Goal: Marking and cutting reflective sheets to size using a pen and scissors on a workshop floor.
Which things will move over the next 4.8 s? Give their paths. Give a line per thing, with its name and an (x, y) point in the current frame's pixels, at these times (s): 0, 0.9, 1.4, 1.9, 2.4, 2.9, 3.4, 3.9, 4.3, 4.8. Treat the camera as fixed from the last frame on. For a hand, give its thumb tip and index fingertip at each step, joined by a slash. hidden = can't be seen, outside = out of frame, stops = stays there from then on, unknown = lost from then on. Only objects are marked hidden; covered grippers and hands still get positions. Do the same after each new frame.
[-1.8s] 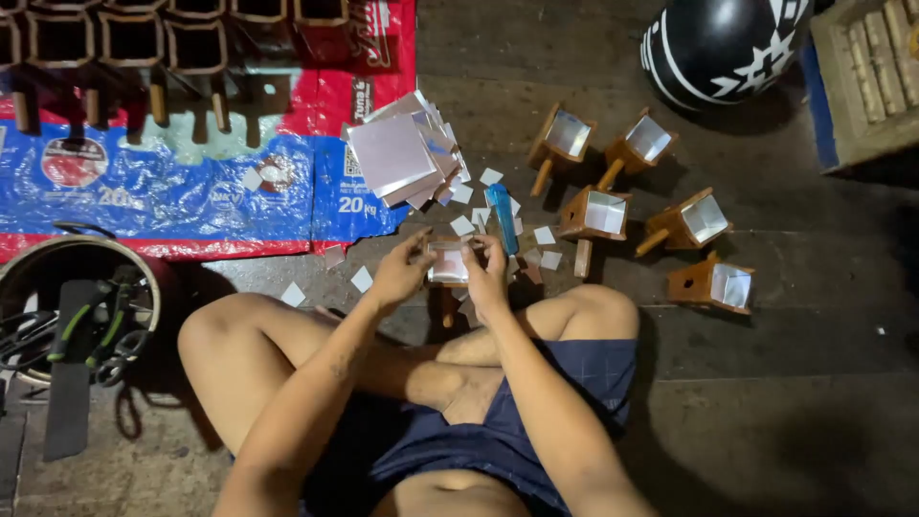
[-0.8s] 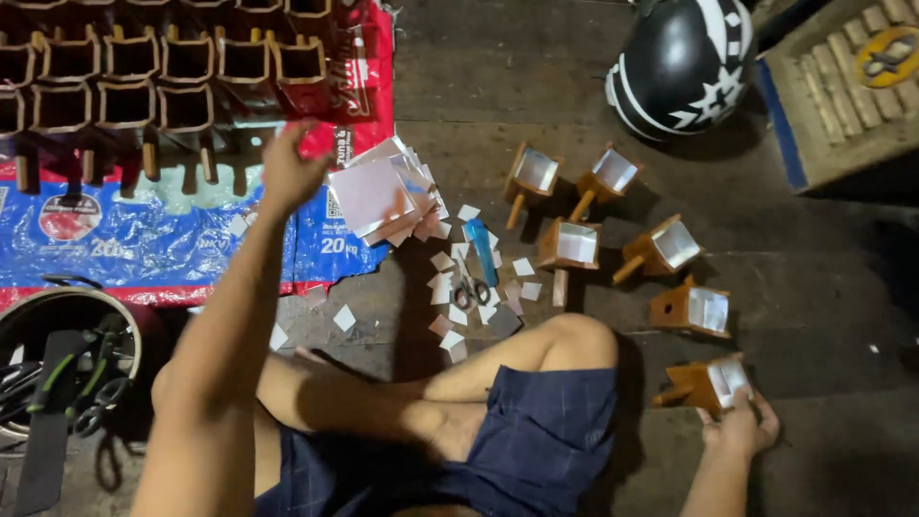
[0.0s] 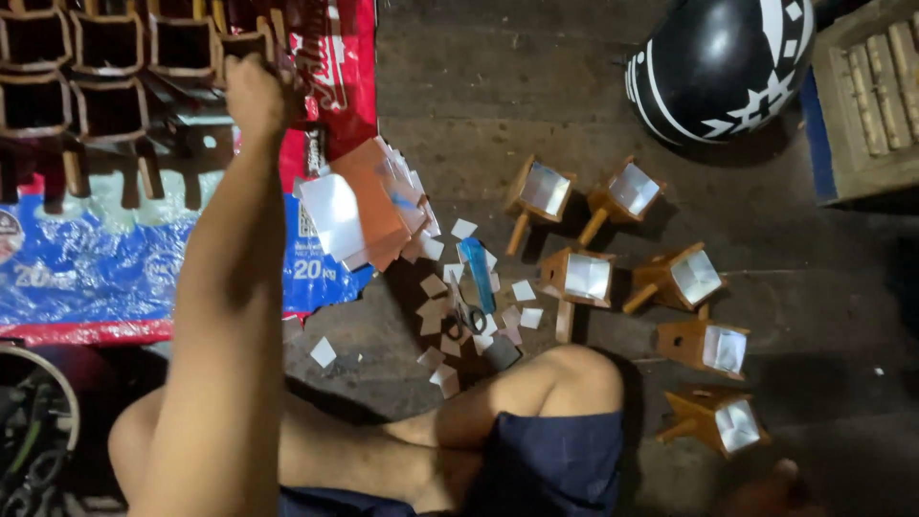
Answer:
unlined wooden box with handle: (247, 60) (397, 325) (387, 338) (407, 354) (409, 347) stops
square reflective sheet: (342, 215) (342, 215) (340, 207) (355, 200) (404, 249) (353, 343) (371, 405) (354, 391) (345, 388) (191, 374)
black-handled scissors: (461, 313) (461, 313) (461, 313) (461, 313) (461, 313) (461, 313) (461, 313) (461, 313) (461, 313) (452, 297)
left hand: (281, 73)/(270, 78) (359, 372)/(350, 353) (363, 326)/(355, 317) (385, 338)/(385, 336) (366, 333)/(365, 311) (339, 331)/(306, 270) (362, 370)/(362, 342) (331, 362)/(333, 336) (323, 360)/(319, 332) (151, 352)/(157, 343)
right hand: (779, 466)/(762, 478) (449, 295)/(453, 277) (355, 229)/(381, 196) (389, 219)/(398, 202) (455, 270)/(470, 247) (456, 325)/(458, 298) (448, 309)/(454, 287) (496, 344)/(510, 323) (485, 349)/(491, 332) (460, 316)/(465, 294)

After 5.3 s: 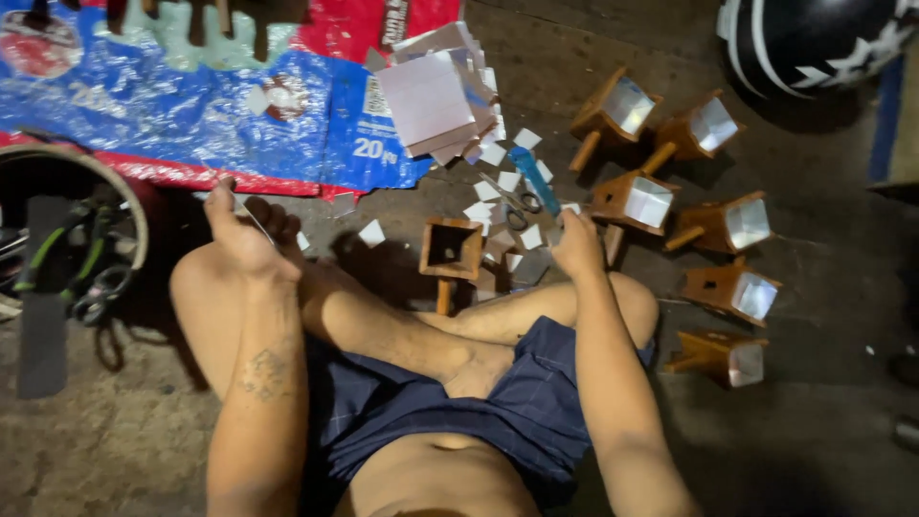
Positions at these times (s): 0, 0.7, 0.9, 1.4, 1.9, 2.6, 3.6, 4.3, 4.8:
square reflective sheet: (258, 224) (288, 208) (326, 210) (302, 195) (325, 194) (456, 262) (432, 192) (451, 270) (441, 264)
black-handled scissors: (515, 205) (520, 209) (530, 198) (559, 167) (547, 184) (517, 186) (526, 191) stops
blue pen: hidden hidden hidden hidden hidden hidden hidden (542, 243) (502, 228)
left hand: (216, 179)/(229, 193) (248, 180)/(256, 189) (286, 183)/(287, 180) (264, 182)/(274, 179) (291, 165)/(298, 167) (439, 234)/(440, 205) (387, 173)/(370, 146) (432, 243)/(434, 222) (423, 230)/(417, 219)
right hand: (549, 243)/(559, 224) (528, 216)/(547, 193) (510, 209)/(525, 176) (553, 170)/(564, 159) (539, 187)/(551, 175) (509, 201)/(518, 176) (539, 290)/(539, 257) (532, 251)/(542, 249) (471, 234)/(483, 223)

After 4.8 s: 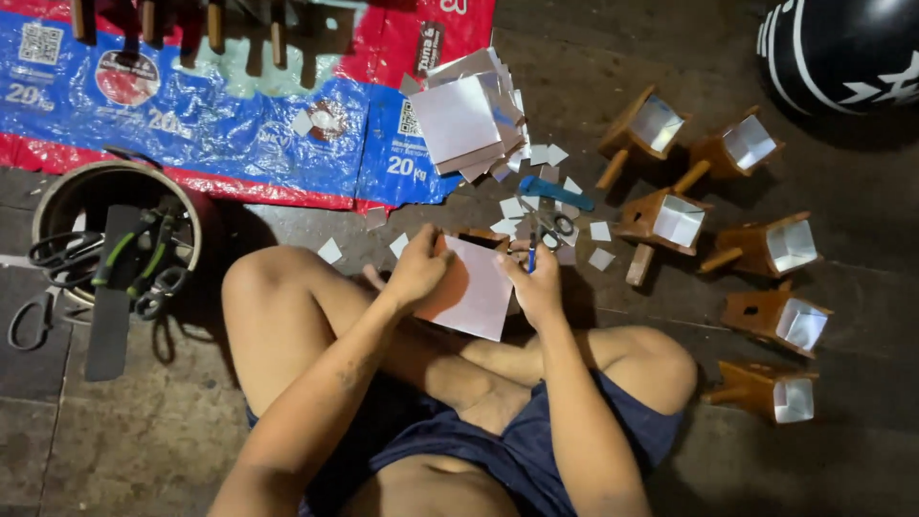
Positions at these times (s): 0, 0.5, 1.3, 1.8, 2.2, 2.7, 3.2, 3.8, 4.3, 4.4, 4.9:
blue pen: (531, 254) (540, 261) (544, 262) (547, 259) (549, 258) (550, 261) (550, 262) (548, 255) (494, 258) stops
right hand: (499, 259)/(512, 249) (510, 255)/(518, 248) (511, 264)/(519, 256) (513, 262)/(521, 254) (511, 259)/(524, 256) (512, 261)/(527, 263) (512, 262)/(527, 267) (552, 241)/(528, 240) (472, 253)/(489, 256) stops

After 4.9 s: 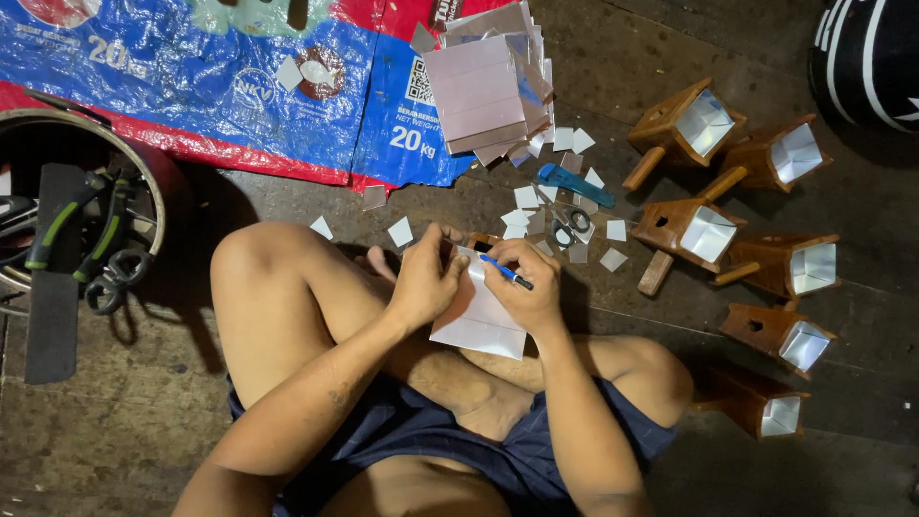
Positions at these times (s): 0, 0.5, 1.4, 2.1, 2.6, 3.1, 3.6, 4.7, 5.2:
blue pen: (505, 271) (506, 274) (517, 269) (550, 288) (552, 287) (554, 285) (556, 285) (553, 288) (527, 282)
right hand: (484, 261)/(499, 269) (482, 263)/(499, 271) (495, 257)/(510, 266) (529, 273)/(545, 287) (528, 272)/(542, 284) (530, 271)/(545, 282) (530, 269)/(544, 282) (525, 272)/(542, 281) (500, 269)/(515, 277)

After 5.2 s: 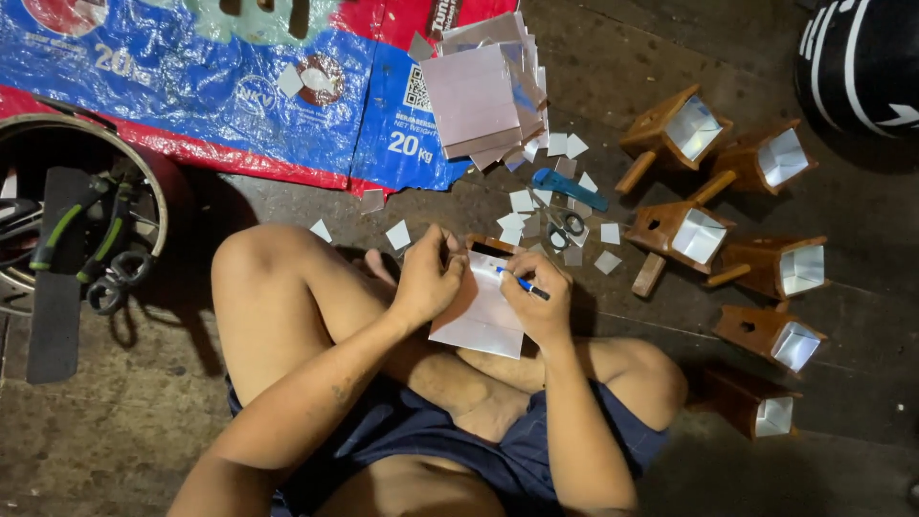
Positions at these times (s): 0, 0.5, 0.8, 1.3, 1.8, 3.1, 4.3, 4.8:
square reflective sheet: (478, 306) (480, 306) (483, 307) (502, 300) (521, 301) (480, 303) stops
blue pen: (524, 284) (525, 280) (539, 280) (566, 358) (605, 330) (559, 300) stops
left hand: (463, 259)/(455, 251) (462, 259)/(455, 252) (465, 259)/(458, 248) (467, 263)/(462, 235) (463, 272)/(458, 257) (462, 278)/(464, 247) (464, 270)/(462, 257) (463, 269)/(461, 256)
right hand: (498, 272)/(512, 279) (503, 270)/(513, 278) (518, 266)/(528, 271) (528, 330)/(553, 302) (575, 288)/(588, 286) (515, 280)/(529, 264) (516, 281)/(524, 272) (516, 281)/(524, 273)

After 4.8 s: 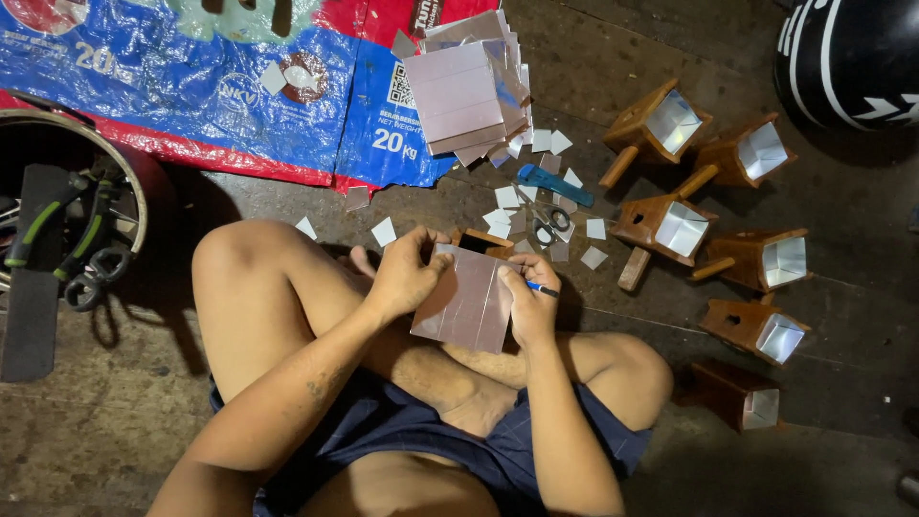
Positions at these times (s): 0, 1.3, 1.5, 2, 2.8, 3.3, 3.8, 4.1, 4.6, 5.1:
blue pen: (540, 287) (487, 266) (487, 264) (489, 265) (491, 262) (534, 286) (533, 281) (534, 281) (534, 281) (554, 293)
right hand: (500, 269)/(508, 261) (463, 256)/(475, 258) (463, 254)/(474, 257) (467, 253)/(477, 257) (469, 252)/(477, 254) (512, 271)/(522, 277) (512, 268)/(522, 273) (510, 268)/(520, 274) (509, 269)/(517, 274) (534, 271)/(543, 272)

